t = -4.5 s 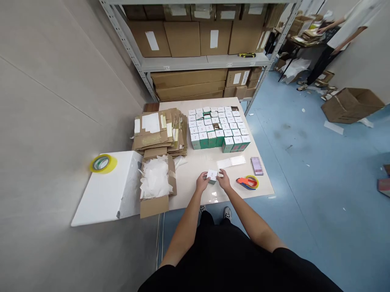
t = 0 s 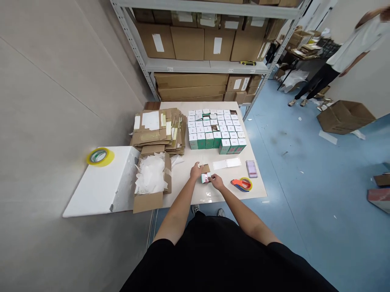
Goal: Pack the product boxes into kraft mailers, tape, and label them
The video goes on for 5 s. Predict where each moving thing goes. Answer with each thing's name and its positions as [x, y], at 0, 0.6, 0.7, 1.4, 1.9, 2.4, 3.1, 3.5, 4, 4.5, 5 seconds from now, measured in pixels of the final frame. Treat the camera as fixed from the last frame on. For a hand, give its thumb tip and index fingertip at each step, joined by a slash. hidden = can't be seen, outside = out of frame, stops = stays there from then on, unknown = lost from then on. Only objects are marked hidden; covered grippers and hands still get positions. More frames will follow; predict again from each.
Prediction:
pink bottle: hidden hidden hidden [205, 175] [205, 175] [205, 174] [210, 163] [211, 158] [210, 159] [211, 156] [208, 154]
right hand: [209, 178]/[210, 179] [207, 177]/[210, 174] [207, 176]/[209, 173] [213, 175]/[211, 174] [208, 175]/[209, 173] [203, 179]/[206, 171] [211, 160]/[216, 155] [220, 154]/[224, 152] [225, 155]/[224, 157] [224, 159]/[217, 160] [215, 171]/[213, 163]

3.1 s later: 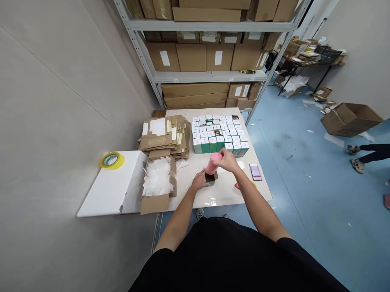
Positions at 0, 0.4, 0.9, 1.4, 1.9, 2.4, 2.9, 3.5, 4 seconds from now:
pink bottle: [213, 164] [214, 160] [214, 160] [215, 157] [212, 155] stops
left hand: [210, 185]/[208, 170] [198, 163]/[202, 162] [201, 158]/[200, 154] [202, 150]/[199, 143] [215, 153]/[206, 140] [216, 153]/[207, 140] stops
right hand: [215, 161]/[219, 156] [223, 155]/[227, 153] [228, 156]/[227, 158] [227, 160]/[221, 161] [218, 171]/[216, 164] [211, 167]/[215, 155] [210, 166]/[214, 156] [212, 167]/[214, 153] [211, 167]/[216, 149]

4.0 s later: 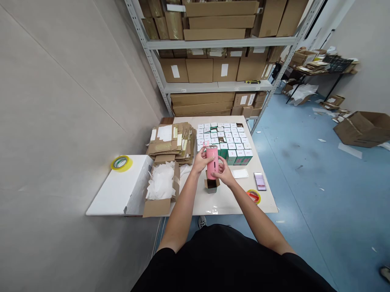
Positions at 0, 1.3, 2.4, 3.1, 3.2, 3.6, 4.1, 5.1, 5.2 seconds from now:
right hand: [212, 173]/[217, 156] [212, 174]/[219, 157] [210, 174]/[221, 155] [212, 173]/[221, 155] [212, 173]/[222, 156] [216, 173]/[226, 156] [214, 174]/[224, 156] [212, 173]/[221, 154] [212, 173]/[221, 154]

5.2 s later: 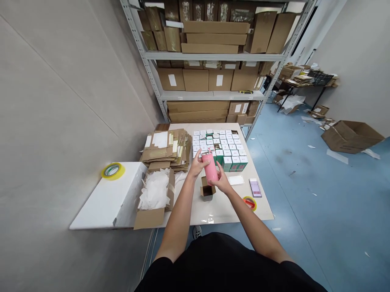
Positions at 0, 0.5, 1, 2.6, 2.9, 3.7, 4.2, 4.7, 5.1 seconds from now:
pink bottle: [210, 168] [208, 166] [208, 167] [206, 185] [209, 189] stops
left hand: [211, 161]/[201, 149] [210, 161]/[202, 149] [210, 162]/[198, 150] [210, 187]/[207, 179] [211, 193]/[208, 185] [207, 189]/[208, 190] [206, 187]/[204, 184] [207, 188]/[204, 185] [206, 188]/[207, 190]
right hand: [208, 180]/[217, 161] [207, 179]/[217, 161] [206, 178]/[216, 160] [213, 190]/[216, 192] [213, 191]/[216, 193] unknown

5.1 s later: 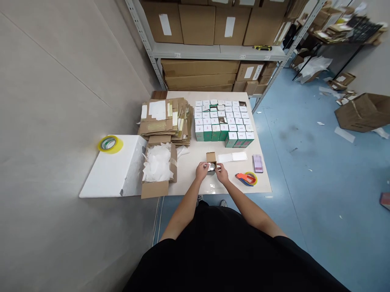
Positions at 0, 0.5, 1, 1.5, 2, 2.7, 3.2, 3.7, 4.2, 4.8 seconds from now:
white and green product box: [211, 167] [211, 167] [211, 168] [211, 167] [210, 167] [210, 167] [208, 159] [195, 154] [195, 153] [194, 149]
left hand: [209, 164]/[209, 165] [208, 167]/[209, 163] [210, 173]/[211, 166] [209, 171]/[210, 165] [210, 171]/[210, 165] [210, 171]/[206, 163] [204, 161]/[203, 156] [190, 153]/[189, 148] [189, 153]/[187, 148] [201, 148]/[197, 139]
right hand: [216, 169]/[216, 165] [214, 173]/[212, 169] [216, 170]/[217, 169] [216, 169]/[214, 167] [216, 172]/[214, 173] [215, 172]/[215, 169] [210, 160]/[211, 158] [197, 152]/[196, 151] [197, 153]/[198, 153] [218, 150]/[218, 145]

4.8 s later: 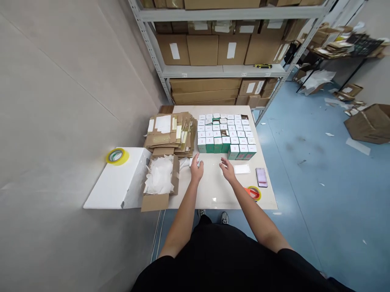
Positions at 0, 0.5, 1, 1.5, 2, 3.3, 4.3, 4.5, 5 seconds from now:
orange and blue tape dispenser with yellow tape: [252, 194] [252, 194] [250, 191] [254, 193] [249, 182] [248, 182] [249, 183] [249, 185] [247, 186]
left hand: [202, 161]/[199, 152] [216, 172]/[216, 168] [217, 181]/[217, 178] [222, 183]/[221, 179] [243, 182]/[244, 179] [245, 175]/[247, 177] stops
right hand: [220, 164]/[220, 158] [248, 182]/[247, 178] [246, 193]/[247, 193] [251, 196]/[252, 196] [252, 191]/[251, 185] [252, 193]/[250, 187] [251, 192]/[250, 186] stops

